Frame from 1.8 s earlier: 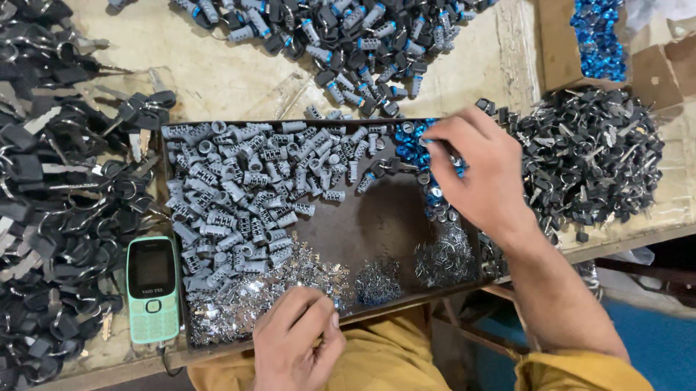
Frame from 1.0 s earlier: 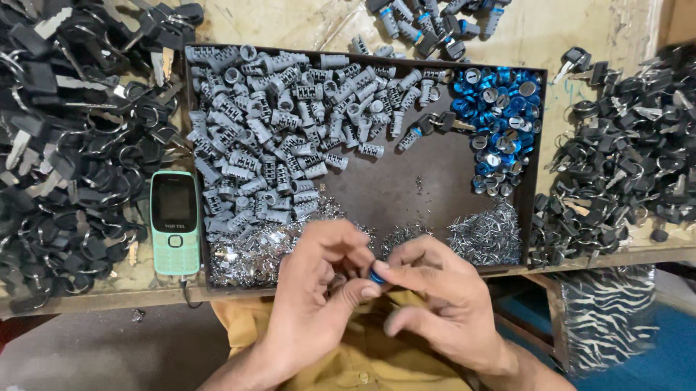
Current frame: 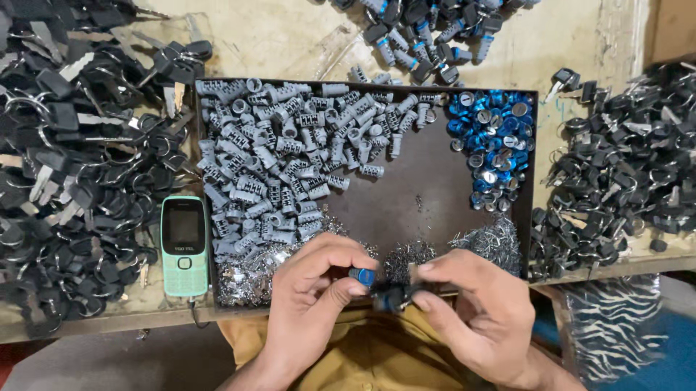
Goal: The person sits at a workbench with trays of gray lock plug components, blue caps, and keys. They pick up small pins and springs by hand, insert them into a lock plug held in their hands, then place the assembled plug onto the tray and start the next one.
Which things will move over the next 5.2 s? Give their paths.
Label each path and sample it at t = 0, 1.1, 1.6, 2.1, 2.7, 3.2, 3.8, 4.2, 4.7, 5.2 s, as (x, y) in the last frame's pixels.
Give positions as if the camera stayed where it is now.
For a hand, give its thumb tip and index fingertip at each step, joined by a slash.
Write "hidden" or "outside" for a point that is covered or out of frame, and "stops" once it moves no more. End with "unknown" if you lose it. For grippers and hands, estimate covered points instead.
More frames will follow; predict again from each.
pair of black-headed keys on a ring: (405, 294) (423, 287) (419, 298) (398, 324) hidden hidden hidden hidden hidden hidden
gray lock plug: (356, 276) (353, 296) (374, 309) (369, 315) hidden hidden hidden hidden hidden hidden
blue cap: (365, 277) (365, 302) (386, 317) (380, 314) hidden hidden hidden hidden hidden hidden
tiny metal shutter plate: hidden hidden hidden hidden hidden (339, 263) (344, 296) (368, 327) hidden hidden
left hand: (365, 282)/(369, 266) (357, 293)/(369, 288) (377, 312)/(387, 307) (374, 317)/(375, 302) (346, 290)/(341, 264) (320, 286)/(320, 275) (336, 302)/(330, 285) (357, 326)/(359, 321) (344, 306)/(342, 305) (339, 312)/(337, 313)
right hand: (420, 295)/(425, 267) (378, 333)/(381, 283) (368, 350)/(396, 296) (378, 340)/(374, 276) (504, 188)/(543, 118) (355, 267)/(348, 259) (357, 307)/(358, 294) (371, 333)/(380, 327) (456, 238)/(435, 226) (456, 236)/(433, 225)

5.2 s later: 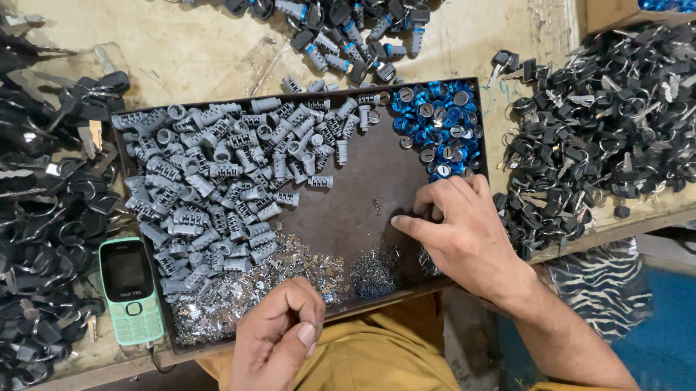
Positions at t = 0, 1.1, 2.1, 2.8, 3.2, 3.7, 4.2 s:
tiny metal shutter plate: hidden (374, 304) hidden (360, 301) (363, 298) (371, 298) (358, 293)
left hand: (312, 327)/(311, 327) (367, 307)/(363, 307) (343, 313)/(339, 312) (351, 297)/(353, 300) (352, 299)/(358, 299) (364, 301)/(362, 303) (353, 293)/(350, 299)
right hand: (421, 230)/(396, 223) (385, 305)/(387, 300) (450, 220)/(442, 210) (363, 307)/(371, 297) (366, 303)/(373, 294) (373, 301)/(385, 291) (366, 292)/(369, 275)

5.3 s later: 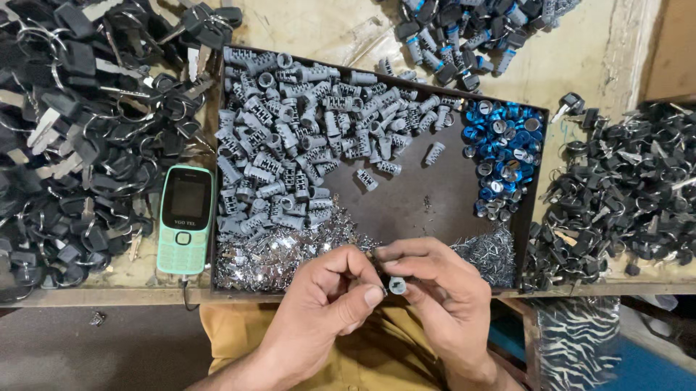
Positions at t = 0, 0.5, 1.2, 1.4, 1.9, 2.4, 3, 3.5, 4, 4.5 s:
gray lock plug: (397, 286) (388, 300) (384, 303) (383, 305) (381, 298) (365, 300) (373, 295) (379, 291) (357, 286) (358, 285)
blue cap: hidden hidden hidden hidden hidden hidden (452, 222) (388, 290) (365, 288) (364, 287)
gray lock plug: (434, 153) (434, 153) (434, 153) (434, 153) (434, 153) (464, 206) (431, 199) stops
left hand: (376, 291)/(369, 295) (377, 307)/(359, 302) (375, 308)/(357, 301) (379, 305)/(358, 298) (376, 308)/(373, 297) (361, 299)/(358, 293) (382, 299)/(379, 292) (386, 295)/(379, 289) (362, 293)/(367, 278) (365, 292)/(360, 274)
right hand: (405, 284)/(395, 268) (404, 299)/(383, 273) (402, 299)/(384, 279) (398, 300)/(384, 279) (373, 310)/(389, 280) (454, 215)/(462, 192) (462, 224)/(464, 211) (394, 302)/(388, 278) (424, 274)/(438, 248) (542, 214)/(552, 191)

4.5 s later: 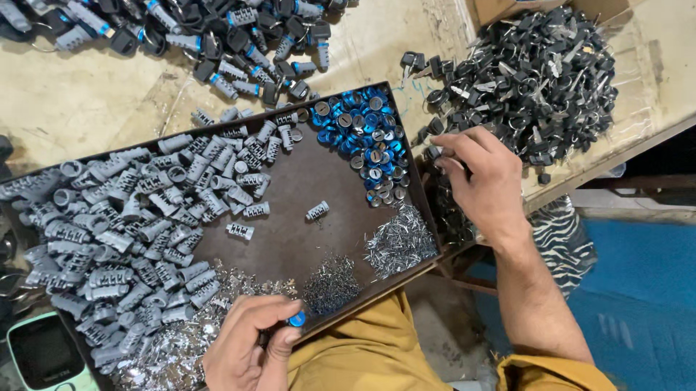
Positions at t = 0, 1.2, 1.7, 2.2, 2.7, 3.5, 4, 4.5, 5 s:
gray lock plug: (289, 320) (276, 322) (285, 326) (284, 343) (280, 338) (292, 174) (280, 167) stops
blue cap: (297, 319) (286, 320) (295, 322) (294, 344) (293, 339) (304, 173) (293, 163) stops
pair of black-headed keys on a ring: (437, 155) (338, 297) (326, 303) (332, 305) (340, 335) (324, 220) (316, 159) stops
tiny metal shutter plate: hidden hidden hidden hidden hidden hidden hidden (270, 289) (290, 343)
left hand: (299, 323)/(289, 308) (293, 314)/(285, 300) (302, 321)/(294, 302) (288, 333)/(303, 327) (294, 338)/(299, 325) (278, 333)/(260, 318) (245, 348)/(235, 340) (256, 345)/(243, 338) (289, 353)/(279, 341)
right hand: (438, 165)/(434, 142) (336, 300)/(341, 286) (325, 309)/(322, 295) (303, 352)/(296, 316) (320, 355)/(310, 315) (323, 189)/(305, 166) (280, 290)/(257, 282) (284, 291)/(271, 282) (306, 331)/(290, 330)

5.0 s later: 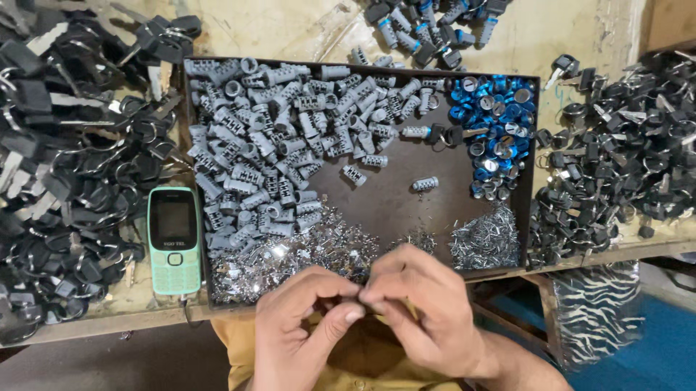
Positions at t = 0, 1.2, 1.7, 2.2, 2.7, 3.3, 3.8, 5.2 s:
tiny metal shutter plate: (361, 300) hidden (381, 293) (390, 286) (389, 288) hidden hidden (392, 285)
left hand: (356, 308)/(349, 295) (353, 312)/(346, 312) (374, 297)/(369, 299) (378, 290)/(378, 294) (379, 290)/(377, 294) (357, 297)/(355, 296) (384, 309)/(380, 308) (381, 287)/(381, 290)
right hand: (379, 295)/(371, 288) (413, 240)/(420, 223) (410, 266)/(416, 257) (392, 284)/(407, 279) (398, 289)/(399, 278) (501, 259)/(501, 245) (458, 271)/(460, 259) (391, 288)/(405, 282)

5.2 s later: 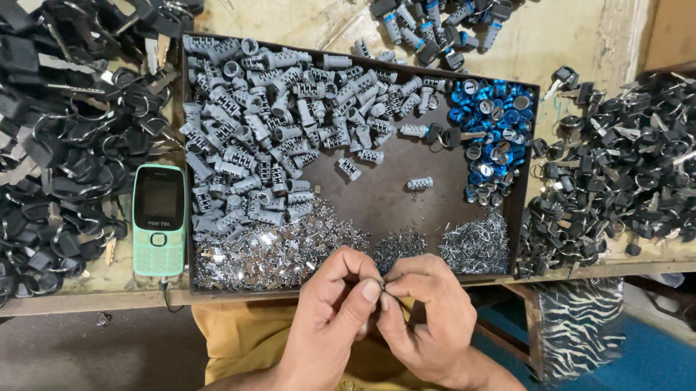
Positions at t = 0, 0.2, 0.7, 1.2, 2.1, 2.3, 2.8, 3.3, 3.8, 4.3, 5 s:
gray lock plug: (420, 184) (420, 184) (420, 184) (407, 278) (387, 296) (387, 293) (390, 294) (395, 284) (368, 289) (360, 301) (369, 286)
blue cap: hidden hidden hidden hidden hidden hidden hidden hidden hidden (473, 227) (378, 285)
left hand: (372, 286)/(372, 289) (377, 288)/(372, 290) (362, 275)/(359, 282) (383, 280)/(376, 286) (381, 296)/(360, 294) (377, 291)/(361, 292) (376, 295)/(360, 292) (377, 285)/(373, 290) (362, 295)/(360, 285) (364, 309)/(364, 298) (381, 296)/(366, 247)
right hand: (382, 287)/(396, 281) (384, 292)/(401, 283) (439, 203)/(440, 177) (411, 289)/(424, 272) (390, 299)/(396, 284) (389, 299)/(398, 283) (391, 296)/(396, 281) (397, 288)/(405, 273) (392, 284)/(407, 263) (483, 228)/(484, 216) (386, 335)/(389, 281)

